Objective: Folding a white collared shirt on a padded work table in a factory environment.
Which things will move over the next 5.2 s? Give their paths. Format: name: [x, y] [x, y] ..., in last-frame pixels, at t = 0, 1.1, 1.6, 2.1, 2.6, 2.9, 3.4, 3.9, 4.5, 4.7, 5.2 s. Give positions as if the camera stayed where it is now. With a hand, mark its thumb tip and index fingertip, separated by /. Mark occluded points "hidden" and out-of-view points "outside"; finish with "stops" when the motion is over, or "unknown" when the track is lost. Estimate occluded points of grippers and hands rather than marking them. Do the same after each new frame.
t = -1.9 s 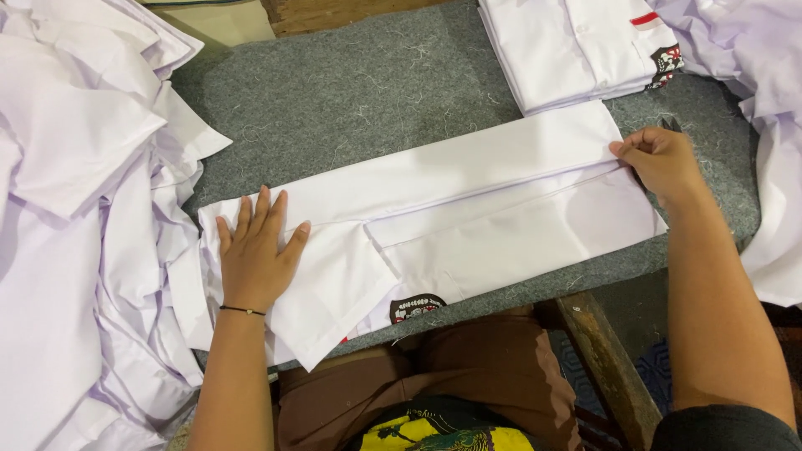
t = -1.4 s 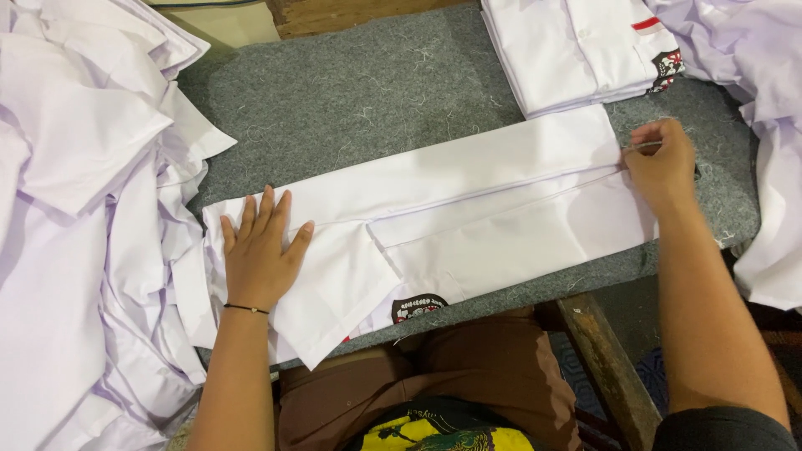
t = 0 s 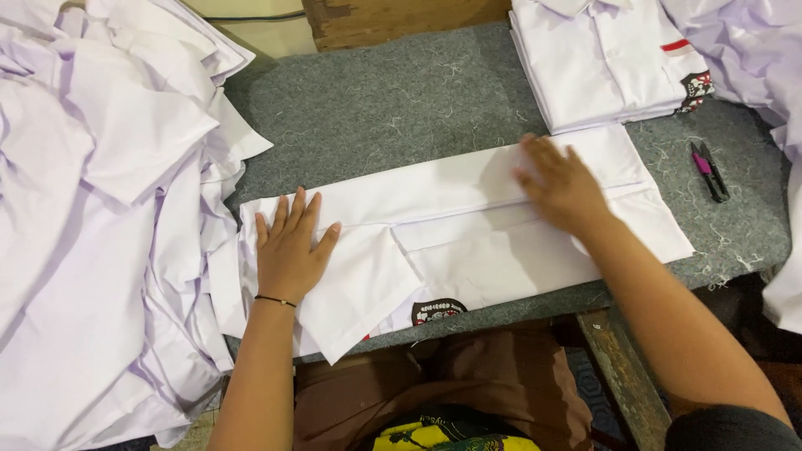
partly folded white shirt: [461, 238] [463, 238] [445, 241] [450, 236] [463, 240] [466, 241] [458, 242] [459, 242] [455, 239] [458, 239] [464, 238]
left hand: [336, 227]/[317, 197] [337, 225]/[318, 196] [293, 230]/[264, 203] [395, 232]/[377, 198] [331, 227]/[309, 204] [323, 226]/[304, 206] [336, 238]/[330, 207] [365, 268]/[350, 228] [322, 240]/[306, 203] [309, 231]/[294, 196] [336, 212]/[307, 182]
right hand: [524, 171]/[533, 139] [556, 179]/[562, 144] [602, 172]/[613, 145] [606, 175]/[615, 149] [481, 217]/[472, 186] [410, 245]/[403, 239] [413, 250]/[409, 220] [556, 198]/[561, 161] [464, 213]/[458, 176] [528, 194]/[529, 157] [507, 189]/[516, 157]

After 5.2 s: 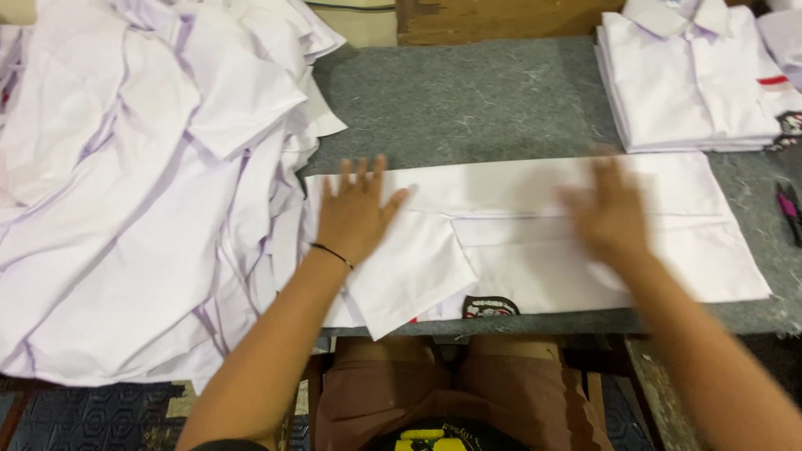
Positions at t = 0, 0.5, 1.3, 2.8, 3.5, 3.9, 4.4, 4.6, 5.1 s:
left hand: [406, 192]/[380, 160] [445, 218]/[421, 189] [436, 215]/[419, 190] [440, 218]/[421, 192] [436, 221]/[421, 190] [434, 219]/[419, 189] [433, 220]/[419, 192] [428, 221]/[420, 191] [435, 219]/[420, 192]
right hand: [573, 198]/[588, 167] [550, 208]/[552, 172] [450, 239]/[451, 199] [620, 238]/[625, 205] [507, 252]/[512, 206] [643, 227]/[651, 191] [501, 218]/[502, 194] [414, 217]/[422, 181] [600, 191]/[617, 160]

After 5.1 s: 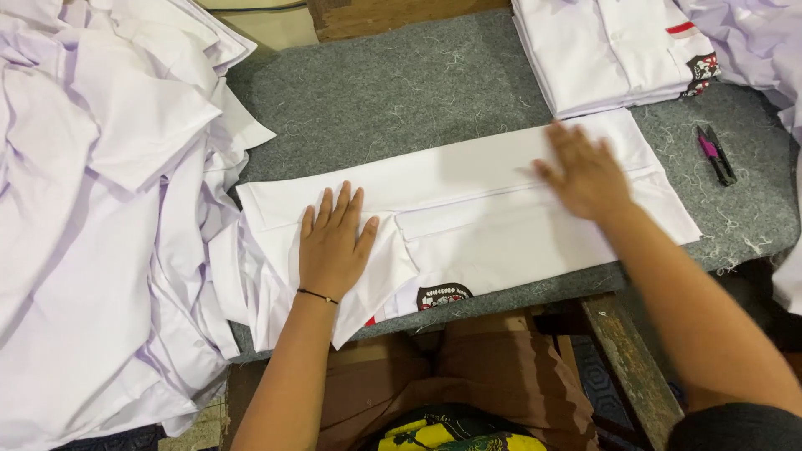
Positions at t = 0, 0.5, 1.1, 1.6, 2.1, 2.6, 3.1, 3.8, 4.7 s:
left hand: [375, 219]/[359, 194] [375, 221]/[359, 193] [376, 222]/[360, 195] [375, 223]/[359, 192] [340, 210]/[324, 182] [266, 215]/[269, 184] [302, 288]/[324, 256] [301, 317]/[324, 280] [297, 308]/[311, 297]
right hand: [536, 163]/[548, 130] [548, 154]/[577, 123] [468, 193]/[464, 165] [585, 144]/[619, 113] [435, 215]/[432, 178] [493, 210]/[489, 181] [443, 239]/[428, 213] [416, 258]/[392, 239] [407, 286]/[389, 266]

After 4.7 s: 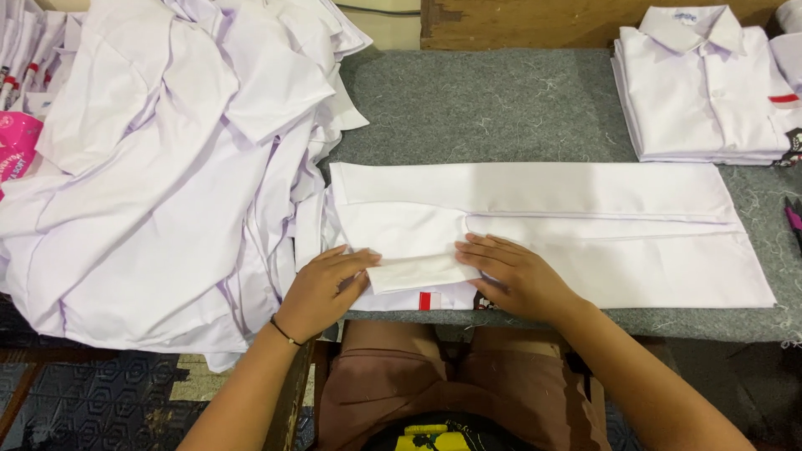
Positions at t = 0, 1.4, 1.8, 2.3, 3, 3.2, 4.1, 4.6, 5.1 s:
left hand: [367, 276]/[379, 270] [491, 390]/[511, 373] [438, 270]/[449, 234] [425, 353]/[439, 335] [381, 217]/[386, 192] [378, 216]/[385, 191] [378, 218]/[384, 194] [359, 294]/[388, 273] [367, 273]/[377, 272]
right hand: [469, 280]/[457, 258] [500, 275]/[487, 272] [500, 274]/[485, 261] [431, 263]/[423, 226] [407, 264]/[393, 219] [403, 296]/[389, 241] [418, 340]/[394, 278] [491, 277]/[459, 271] [481, 256]/[468, 250]

